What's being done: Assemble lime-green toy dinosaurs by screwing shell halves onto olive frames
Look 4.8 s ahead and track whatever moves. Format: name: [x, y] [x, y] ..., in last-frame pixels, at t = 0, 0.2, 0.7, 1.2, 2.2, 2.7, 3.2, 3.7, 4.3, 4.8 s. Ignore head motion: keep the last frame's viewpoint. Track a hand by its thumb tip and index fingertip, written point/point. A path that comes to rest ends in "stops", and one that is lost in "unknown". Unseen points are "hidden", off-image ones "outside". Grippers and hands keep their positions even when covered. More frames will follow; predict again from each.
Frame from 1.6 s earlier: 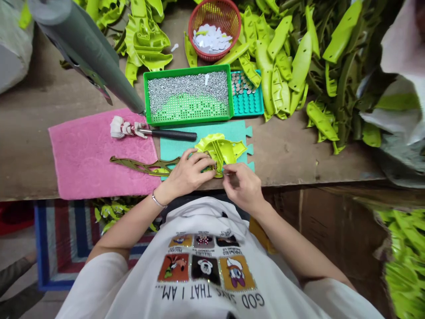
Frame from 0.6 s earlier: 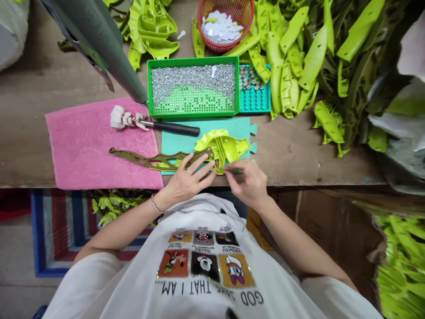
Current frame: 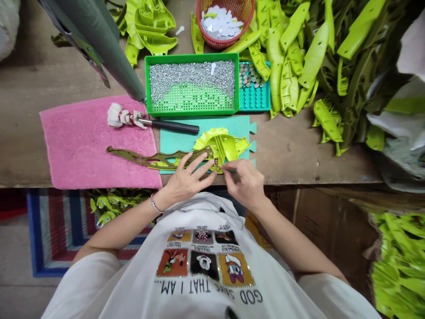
lime dinosaur head shell, hollow half: [220, 145] [221, 146] [221, 145] [220, 145] [219, 150] [219, 150] [224, 147] [222, 156] hidden hidden
olive openwork front frame: [155, 161] [155, 161] [154, 162] [155, 161] [154, 162] [155, 162] [157, 160] [154, 163] [144, 162] [140, 160]
lime dinosaur head shell with blue eye: hidden hidden hidden hidden hidden hidden hidden [204, 141] [220, 144] [216, 150]
left hand: [205, 178]/[215, 174] [205, 178]/[215, 173] [207, 179]/[216, 173] [209, 176]/[217, 169] [218, 183]/[219, 170] [216, 183]/[220, 170] [217, 187]/[221, 170] [216, 188]/[219, 171] [214, 184]/[218, 170] [198, 168]/[195, 150]
right hand: [226, 170]/[222, 170] [227, 168]/[227, 168] [225, 168]/[232, 169] [225, 169]/[233, 170] outside outside unknown

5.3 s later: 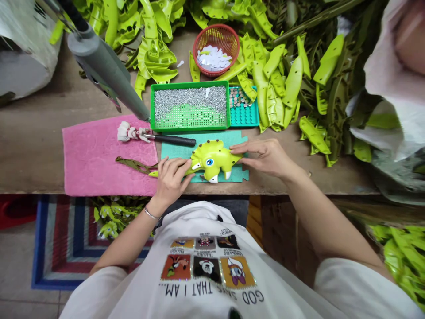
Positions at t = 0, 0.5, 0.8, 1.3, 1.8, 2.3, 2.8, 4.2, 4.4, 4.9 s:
olive openwork front frame: [143, 168] [144, 165] [135, 156] [122, 148] [131, 153] [138, 157] [141, 157] [141, 162] [139, 160] [138, 154]
lime dinosaur head shell with blue eye: [211, 162] [210, 160] [214, 153] [207, 151] [212, 149] [207, 172] [206, 165] [211, 160] [209, 162] [206, 163]
olive openwork tail frame: hidden hidden hidden hidden hidden hidden hidden [331, 123] [286, 125] [284, 140]
left hand: [192, 173]/[192, 162] [191, 173]/[191, 161] [182, 163]/[193, 153] [174, 160]/[175, 142] [150, 158]/[154, 148] [167, 177]/[167, 156] [209, 180]/[203, 148] [223, 179]/[212, 140] [220, 181]/[217, 146] [214, 184]/[212, 150]
right hand: [235, 162]/[231, 154] [229, 153]/[233, 153] [232, 156]/[233, 147] [217, 164]/[217, 154] [158, 157]/[158, 152] [215, 160]/[211, 151] [235, 139]/[232, 139] [262, 144]/[261, 137] [246, 145]/[242, 137] [231, 158]/[226, 157]

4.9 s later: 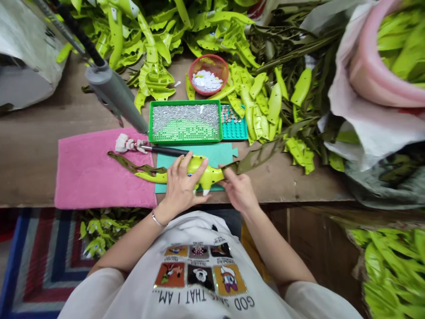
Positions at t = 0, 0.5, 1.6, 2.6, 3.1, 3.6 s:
olive openwork front frame: [135, 167] [118, 144] [131, 153] [83, 137] [96, 141] [103, 125]
lime dinosaur head shell with blue eye: [199, 174] [174, 169] [164, 173] [163, 172] [166, 172] [164, 170]
olive openwork tail frame: [266, 153] [250, 167] [226, 177] [221, 176] [238, 173] [238, 184]
short olive grip cover: hidden hidden hidden [257, 134] [200, 181] [196, 185]
left hand: [207, 194]/[205, 162] [176, 193]/[177, 178] [165, 179]/[163, 168] [166, 182]/[162, 171] [174, 185]/[170, 169] [184, 185]/[177, 178]
right hand: [222, 169]/[218, 168] [205, 181]/[212, 166] [403, 154]/[407, 156] [268, 142]/[261, 133] [219, 182]/[194, 177] [211, 181]/[195, 178]

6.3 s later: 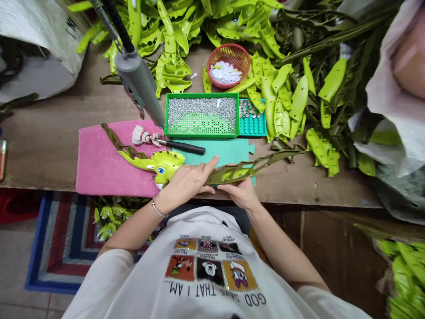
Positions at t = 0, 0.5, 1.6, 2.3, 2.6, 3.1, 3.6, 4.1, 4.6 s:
olive openwork front frame: [123, 148] [124, 146] [128, 144] [119, 144] [116, 143] [118, 136] [115, 132] [115, 127] [109, 136]
lime dinosaur head shell with blue eye: [163, 167] [167, 165] [170, 165] [167, 164] [164, 161] [164, 152] [157, 146] [162, 146] [165, 163]
olive openwork tail frame: [249, 168] [253, 167] [243, 168] [258, 162] [258, 165] [262, 163] [251, 165] [251, 169] [230, 164]
short olive grip cover: hidden hidden hidden hidden hidden hidden [181, 152] [189, 154] [195, 170]
curved lime tail shell, outer half: hidden hidden [314, 143] [226, 176] [225, 175] [227, 170] [242, 161] [244, 168] [226, 172]
left hand: [210, 191]/[216, 158] [214, 183]/[218, 162] [207, 177]/[212, 161] [209, 179]/[217, 167] [207, 177]/[212, 171] [214, 169]/[219, 161] [227, 161]/[229, 155] [222, 166]/[232, 152] [165, 180]/[163, 145]
right hand: [217, 186]/[222, 172] [218, 186]/[223, 169] [298, 153]/[315, 133] [226, 180]/[219, 171] [224, 181]/[216, 174] [222, 170]/[218, 163] [241, 164]/[242, 160] [241, 167]/[245, 160] [245, 168]/[231, 160]

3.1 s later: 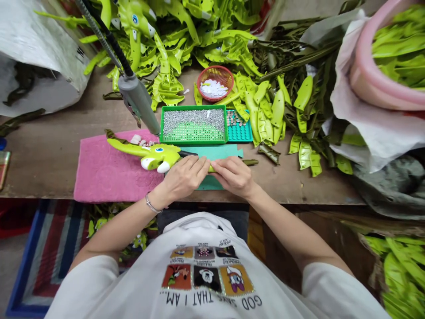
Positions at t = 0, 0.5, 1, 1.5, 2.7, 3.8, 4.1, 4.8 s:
olive openwork front frame: [118, 139] [114, 137] [117, 132] [115, 144] [128, 158] stops
lime dinosaur head shell with blue eye: [158, 155] [152, 151] [156, 150] [162, 168] [186, 170] stops
olive openwork tail frame: [244, 162] [236, 167] [236, 169] [220, 167] [256, 157] stops
short olive grip cover: hidden [177, 158] [184, 160] [188, 174] [214, 174] stops
curved lime tail shell, outer half: [211, 167] [226, 162] [227, 166] [214, 172] [237, 166] stops
left hand: [205, 170]/[209, 163] [216, 163]/[218, 158] [212, 168]/[220, 155] [160, 184]/[159, 151] [196, 115]/[199, 116] [179, 171]/[179, 174] stops
right hand: [212, 171]/[207, 164] [230, 166]/[231, 163] [230, 169]/[233, 162] [234, 170]/[221, 162] [214, 122]/[208, 121] [205, 163]/[207, 159] [201, 165]/[200, 165] [200, 164]/[197, 165]

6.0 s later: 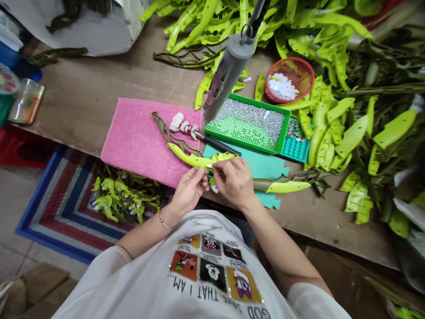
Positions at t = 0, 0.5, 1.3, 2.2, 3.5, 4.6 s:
lime dinosaur head shell with blue eye: [218, 163] [218, 163] [226, 169] [226, 172] [215, 170] [226, 173]
olive openwork tail frame: [296, 178] [296, 178] [297, 179] [270, 185] [290, 179] [298, 177]
short olive grip cover: [261, 185] [261, 185] [261, 185] [256, 185] [260, 186] [251, 184]
curved lime tail shell, outer half: [288, 187] [288, 187] [289, 187] [274, 189] [285, 188] [296, 184]
left hand: [208, 165]/[206, 173] [209, 173]/[208, 181] [190, 170]/[193, 166] [168, 154]/[166, 144] [174, 146]/[175, 136] [182, 155]/[170, 147]
right hand: [215, 169]/[212, 170] [211, 179]/[215, 178] [218, 191]/[212, 191] [230, 130]/[224, 123] [208, 163]/[207, 159] [212, 122]/[223, 91]

